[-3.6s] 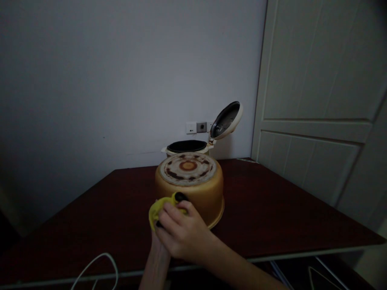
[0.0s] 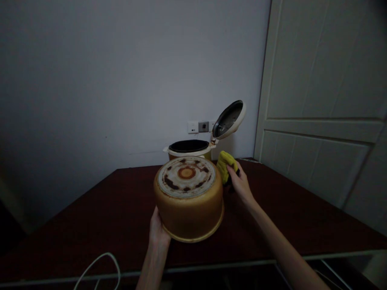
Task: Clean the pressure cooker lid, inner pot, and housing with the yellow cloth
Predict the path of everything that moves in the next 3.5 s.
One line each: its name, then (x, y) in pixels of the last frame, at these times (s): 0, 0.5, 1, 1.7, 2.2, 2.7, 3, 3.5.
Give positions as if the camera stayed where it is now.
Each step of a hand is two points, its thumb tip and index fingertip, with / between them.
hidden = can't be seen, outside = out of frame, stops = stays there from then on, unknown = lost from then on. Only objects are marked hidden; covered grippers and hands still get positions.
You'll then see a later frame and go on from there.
gold inner pot: (189, 198) (200, 202) (191, 186) (199, 183) (199, 190) (199, 198) (198, 197) (202, 194)
yellow cloth with black trim: (226, 166) (218, 163) (234, 175) (229, 188) (234, 176) (218, 155) (204, 150) (198, 186)
left hand: (165, 203)/(170, 192) (162, 202)/(168, 193) (149, 185)/(157, 184) (170, 195)/(174, 202) (177, 177)/(182, 175) (173, 196)/(179, 205) (173, 204)/(178, 213) (177, 201)/(183, 198)
right hand: (228, 165)/(226, 158) (215, 164)/(212, 162) (228, 182)/(225, 182) (220, 186)/(214, 188) (227, 182)/(225, 176) (217, 155)/(215, 160) (204, 149)/(201, 153) (194, 208)/(184, 194)

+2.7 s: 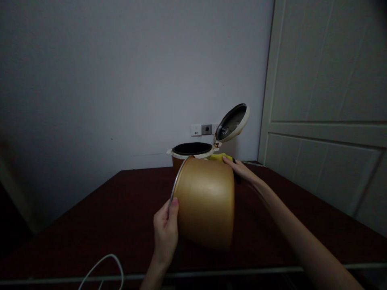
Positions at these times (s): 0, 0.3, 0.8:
yellow cloth with black trim: (222, 159) (208, 153) (203, 190)
left hand: (177, 200)/(183, 209) (177, 207)/(183, 216) (182, 204)/(187, 201)
right hand: (221, 158)/(218, 163) (209, 153)/(205, 156) (199, 212)/(188, 197)

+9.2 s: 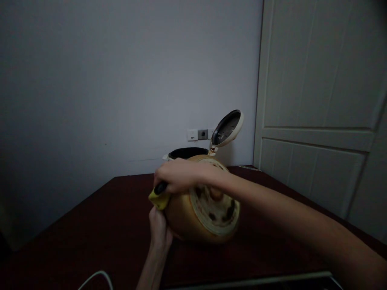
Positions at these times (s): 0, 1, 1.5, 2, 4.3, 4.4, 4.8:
gold inner pot: hidden hidden (191, 199) hidden hidden (193, 217) (188, 214)
yellow cloth with black trim: (160, 197) (215, 150) (235, 198) (239, 208) (157, 221) (166, 199) (214, 232)
right hand: (162, 195)/(160, 196) (215, 150)/(210, 149) (233, 201)/(231, 197) (238, 212)/(230, 203) (170, 220)/(154, 211) (180, 199)/(165, 190) (220, 227)/(210, 224)

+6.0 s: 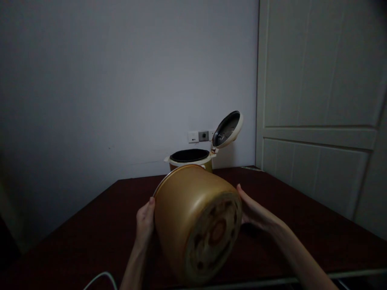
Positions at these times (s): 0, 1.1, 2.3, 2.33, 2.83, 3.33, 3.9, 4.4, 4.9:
gold inner pot: (197, 222) (200, 219) (201, 221) (201, 221) (200, 221) (202, 221) (205, 217) stops
yellow cloth with black trim: hidden (250, 214) (250, 214) (250, 214) (250, 214) (213, 194) (178, 175) (158, 215) (181, 178)
left hand: (158, 199)/(160, 211) (157, 195)/(172, 191) (168, 198)/(176, 194) (168, 198)/(175, 194) (169, 200)/(174, 191) (162, 211)/(161, 197) (187, 252)/(169, 201) unknown
right hand: (234, 186)/(216, 198) (230, 248)/(222, 199) (230, 246)/(221, 200) (230, 246)/(221, 200) (229, 246)/(221, 199) (240, 217)/(234, 209) (183, 181)/(181, 176) (170, 215)/(157, 215) (187, 185)/(183, 182)

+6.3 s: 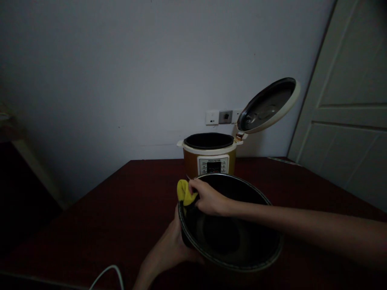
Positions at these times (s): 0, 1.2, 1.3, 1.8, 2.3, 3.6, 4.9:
yellow cloth with black trim: (186, 193) (246, 253) (230, 252) (188, 179) (276, 241) hidden (290, 211)
left hand: (205, 259)/(188, 195) (207, 261)/(189, 199) (206, 257)/(190, 200) (208, 259)/(188, 197) (208, 257)/(189, 199) (207, 258)/(189, 199) (199, 238)/(188, 194)
right hand: (199, 203)/(192, 196) (253, 249)/(244, 254) (245, 246)/(233, 248) (200, 186)/(191, 180) (243, 233)/(249, 237) (267, 209)/(257, 202) (270, 248)/(255, 193)

